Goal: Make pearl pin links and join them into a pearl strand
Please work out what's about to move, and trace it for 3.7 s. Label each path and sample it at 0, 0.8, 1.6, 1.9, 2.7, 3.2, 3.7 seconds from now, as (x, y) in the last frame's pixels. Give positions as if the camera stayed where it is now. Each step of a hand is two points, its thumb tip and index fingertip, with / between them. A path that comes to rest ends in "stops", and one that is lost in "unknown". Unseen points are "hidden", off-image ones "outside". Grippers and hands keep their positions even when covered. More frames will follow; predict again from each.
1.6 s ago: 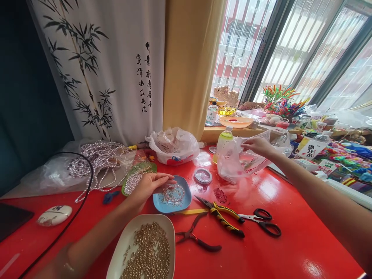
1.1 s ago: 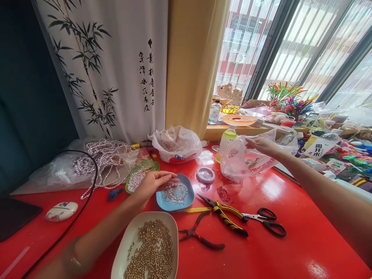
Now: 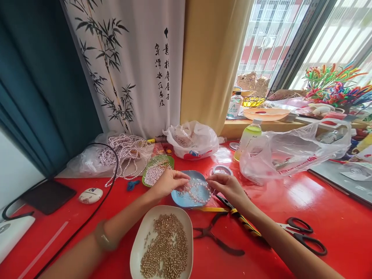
translucent plastic shopping bag with red print: (289, 153) (289, 153) (289, 153) (289, 153) (289, 153) (289, 153) (279, 153)
small clear pouch with pearl strand: (197, 190) (200, 192) (202, 194) (201, 191) (199, 191) (278, 146) hidden
left hand: (195, 183)/(195, 181) (193, 181)/(196, 180) (190, 187)/(196, 190) (195, 172)/(203, 176) (203, 187)/(207, 183) (184, 175)/(189, 169) (186, 178)/(193, 175)
right hand: (211, 183)/(210, 184) (217, 184)/(213, 181) (220, 184)/(220, 188) (221, 182)/(221, 189) (213, 185)/(212, 189) (296, 145)/(291, 142) (269, 172)/(267, 165)

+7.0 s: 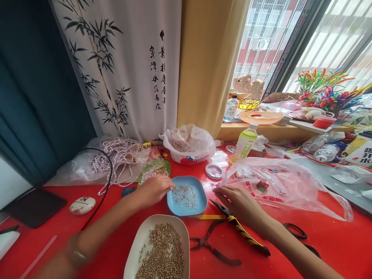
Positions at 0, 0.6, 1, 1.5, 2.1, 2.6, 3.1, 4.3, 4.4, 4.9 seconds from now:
round spool of clear thread: (214, 171) (214, 171) (214, 171) (213, 168) (213, 169) (208, 171) (215, 167) (215, 164) (219, 163) (219, 164)
left hand: (174, 189)/(181, 190) (182, 188)/(188, 187) (179, 185)/(184, 184) (209, 182)/(215, 182) (213, 180)/(212, 178) (208, 177)/(206, 176) unknown
right hand: (223, 194)/(217, 195) (224, 181)/(221, 184) (221, 186)/(219, 188) (232, 171)/(230, 175) (242, 164)/(240, 167) (265, 151)/(261, 152) (265, 119)/(259, 121) (222, 165)/(220, 168) (225, 166)/(222, 166) (224, 168)/(221, 167)

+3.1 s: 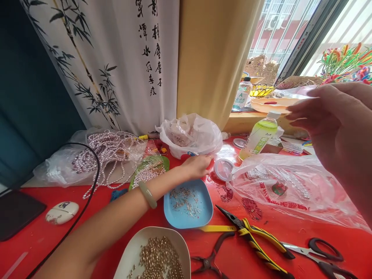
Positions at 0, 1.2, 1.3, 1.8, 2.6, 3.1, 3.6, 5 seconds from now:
round spool of clear thread: (224, 169) (225, 165) (229, 163) (228, 162) (235, 164) (219, 166) (221, 168) (230, 166)
right hand: (316, 98)/(304, 101) (232, 165)/(229, 167) (235, 164)/(232, 165) (233, 167)/(228, 165) (238, 169)/(238, 165) (230, 171)/(220, 169) (231, 174)/(222, 168) (234, 172)/(232, 169)

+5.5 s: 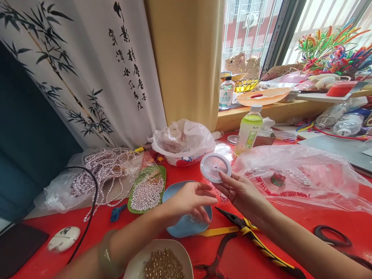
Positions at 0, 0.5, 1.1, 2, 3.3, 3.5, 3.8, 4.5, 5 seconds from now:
round spool of clear thread: (216, 167) (218, 166) (214, 170) (212, 174) (204, 194) (206, 196) (223, 168) (208, 166) (208, 166)
left hand: (223, 203)/(219, 193) (217, 196)/(218, 202) (200, 178)/(202, 183) (199, 195)/(201, 199) (193, 180)/(197, 182) (191, 178)/(193, 180) (151, 170)/(153, 171) (184, 190)/(187, 189) (158, 194)/(160, 198)
right hand: (222, 173)/(219, 170) (225, 170)/(222, 167) (221, 175)/(215, 175) (220, 177)/(219, 182) (214, 197)/(212, 201) (215, 196)/(215, 203) (225, 164)/(228, 173) (194, 193)/(187, 188) (249, 190)/(239, 182)

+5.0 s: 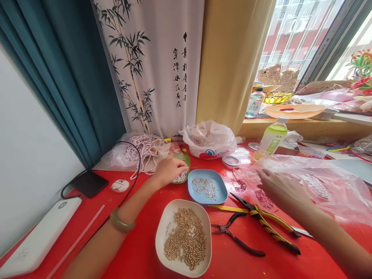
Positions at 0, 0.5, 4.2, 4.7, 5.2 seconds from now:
left hand: (192, 169)/(191, 173) (203, 181)/(204, 183) unknown
right hand: (264, 184)/(257, 177) (224, 185)/(215, 185) unknown

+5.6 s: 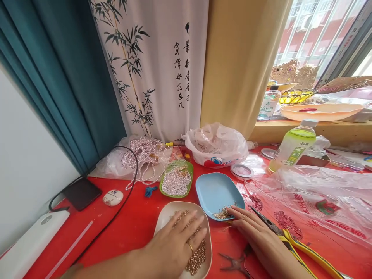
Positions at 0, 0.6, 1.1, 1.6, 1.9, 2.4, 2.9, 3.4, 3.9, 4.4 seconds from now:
green tray of pearls: (177, 179) (177, 179) (181, 188) (178, 185) stops
left hand: (199, 269)/(213, 231) (184, 201)/(190, 199) (184, 189)/(188, 192) (178, 172)/(178, 176) (179, 165)/(180, 167) (180, 165)/(184, 165) (177, 170)/(182, 169) (208, 196)/(214, 198) (217, 192)/(217, 195) (213, 194)/(214, 196)
right hand: (245, 232)/(234, 228) (240, 234)/(230, 230) (243, 224)/(230, 216) (233, 211)/(224, 202) (230, 211)/(221, 200) (228, 206)/(221, 197) (226, 197)/(226, 205) (225, 190)/(223, 194) (218, 195)/(218, 201) (220, 198)/(223, 206)

